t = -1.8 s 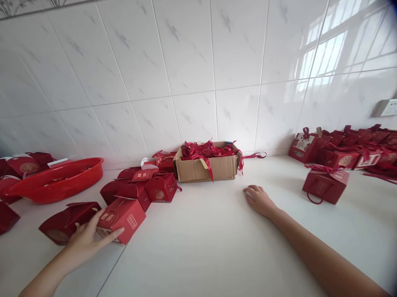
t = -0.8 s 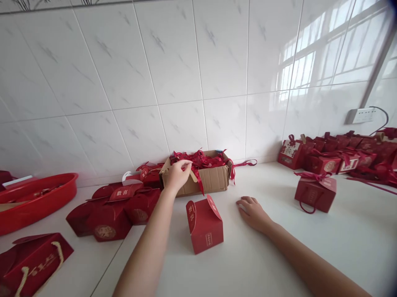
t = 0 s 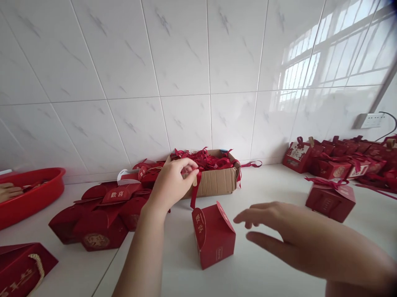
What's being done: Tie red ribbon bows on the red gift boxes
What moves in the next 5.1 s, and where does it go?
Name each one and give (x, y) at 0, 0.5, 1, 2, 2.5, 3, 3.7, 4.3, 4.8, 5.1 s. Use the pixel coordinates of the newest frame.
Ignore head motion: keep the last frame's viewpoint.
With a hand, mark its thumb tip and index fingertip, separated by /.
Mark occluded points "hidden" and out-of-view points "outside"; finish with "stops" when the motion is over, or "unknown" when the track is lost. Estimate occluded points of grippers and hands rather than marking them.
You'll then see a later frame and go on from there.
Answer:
red satin ribbon: (195, 188) (199, 196) (219, 188) (237, 260) (229, 230) (220, 199) (197, 170) (230, 203) (251, 193) (264, 225)
left hand: (197, 171)/(198, 172) (197, 202)/(203, 192) (212, 197)/(222, 186) unknown
right hand: (250, 235)/(236, 230) outside (254, 220)/(231, 210) outside unknown

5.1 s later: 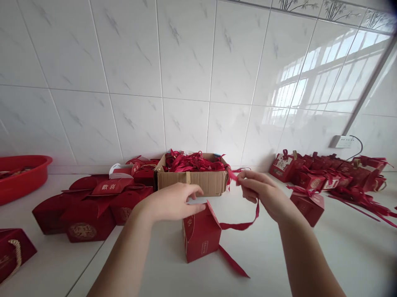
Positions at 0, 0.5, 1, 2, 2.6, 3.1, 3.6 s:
red satin ribbon: (247, 224) (248, 241) (248, 239) (248, 238) (252, 242) stops
left hand: (207, 205)/(204, 196) (206, 220)/(204, 216) (204, 221)/(205, 217) (208, 215)/(210, 217) (211, 208)/(210, 216) stops
right hand: (239, 179)/(241, 187) (224, 210)/(230, 212) (224, 205)/(227, 212) (227, 205)/(235, 203) (225, 208)/(230, 208) (225, 204)/(230, 206) (224, 205)/(230, 207)

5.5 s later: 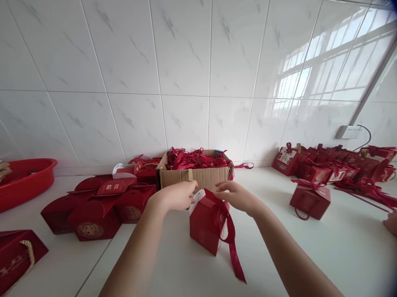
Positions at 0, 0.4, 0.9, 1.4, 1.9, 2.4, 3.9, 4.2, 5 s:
small red gift box: (208, 223) (208, 225) (210, 227) (210, 227) (210, 225) (210, 225) (219, 227) stops
red satin ribbon: (230, 231) (231, 234) (233, 234) (233, 234) (193, 194) (212, 209) (202, 201) (202, 196) (200, 194)
right hand: (214, 194)/(217, 198) (211, 203)/(221, 204) (209, 197)/(212, 203) (208, 198)/(210, 205) (235, 205)/(233, 204) (229, 219)/(230, 222) (244, 174)/(235, 181) (251, 164)/(239, 166) (260, 167)/(243, 161)

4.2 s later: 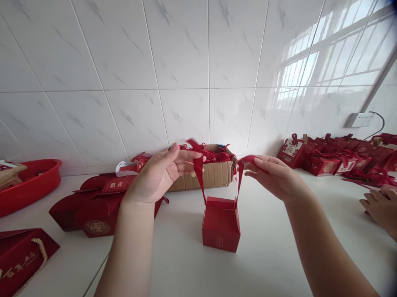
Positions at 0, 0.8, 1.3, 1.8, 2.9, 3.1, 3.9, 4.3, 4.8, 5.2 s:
small red gift box: (221, 224) (221, 224) (227, 234) (227, 232) (228, 236) stops
red satin ribbon: (203, 191) (202, 189) (208, 184) (210, 181) (230, 165) (235, 167) (229, 173) (227, 180) (230, 179) (230, 174)
left hand: (179, 145)/(198, 155) (204, 166)/(211, 153) (203, 162)/(208, 151) (204, 166)/(210, 153) (228, 167)/(224, 162) (232, 166)/(226, 161) (230, 170)/(227, 164) (225, 170)/(221, 163) (227, 168)/(225, 164) (226, 167)/(225, 157)
right hand: (255, 157)/(241, 159) (264, 159)/(246, 153) (269, 153)/(251, 149) (264, 156)/(250, 149) (244, 164)/(241, 150) (241, 167)/(237, 155) (238, 171)/(232, 169) (246, 178)/(233, 183) (247, 174)/(233, 181) (248, 176)/(230, 180)

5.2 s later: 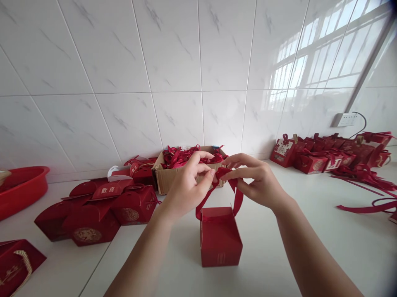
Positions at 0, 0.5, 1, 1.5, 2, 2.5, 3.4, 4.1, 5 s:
small red gift box: (221, 238) (221, 238) (221, 238) (221, 238) (222, 240) (223, 243) (225, 241) (226, 240) (236, 258)
red satin ribbon: (221, 176) (221, 178) (219, 186) (220, 223) (223, 227) (222, 225) (223, 226) (225, 225) (240, 228)
left hand: (216, 170)/(216, 160) (211, 172)/(214, 162) (194, 171)/(195, 160) (154, 236)/(164, 235) (209, 224)/(209, 219) (217, 232)/(217, 223) (218, 232)/(205, 222) (215, 222)/(199, 226) (230, 253)/(234, 243)
right hand: (239, 178)/(221, 182) (241, 184)/(229, 191) (261, 192)/(256, 200) (299, 241)/(299, 252) (246, 214)/(237, 203) (228, 239)/(224, 219) (232, 226)/(239, 219) (240, 222)/(254, 229) (245, 218)/(234, 211)

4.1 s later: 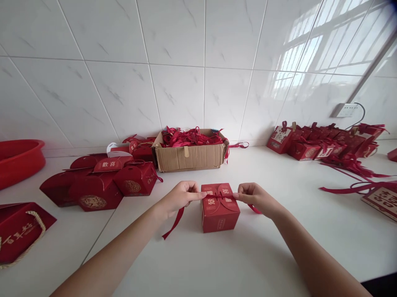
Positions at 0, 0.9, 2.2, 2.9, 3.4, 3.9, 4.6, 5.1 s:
small red gift box: (219, 208) (227, 220) (227, 220) (228, 222) (228, 221) (227, 221) (221, 220) (217, 225)
red satin ribbon: (219, 196) (233, 197) (232, 200) (227, 193) (227, 192) (222, 194) (225, 197) (224, 202)
left hand: (210, 193)/(195, 196) (222, 216)/(227, 209) (211, 200)/(203, 210) (226, 184)/(230, 189) (225, 194)/(219, 198) (224, 200)/(221, 199) (219, 196)/(215, 195) (219, 203)/(223, 206)
right hand: (233, 194)/(244, 201) (238, 189)/(229, 184) (232, 194)/(231, 203) (227, 203)/(226, 211) (228, 195)/(226, 206) (229, 199)/(224, 197) (225, 197)/(219, 207) (232, 199)/(228, 197)

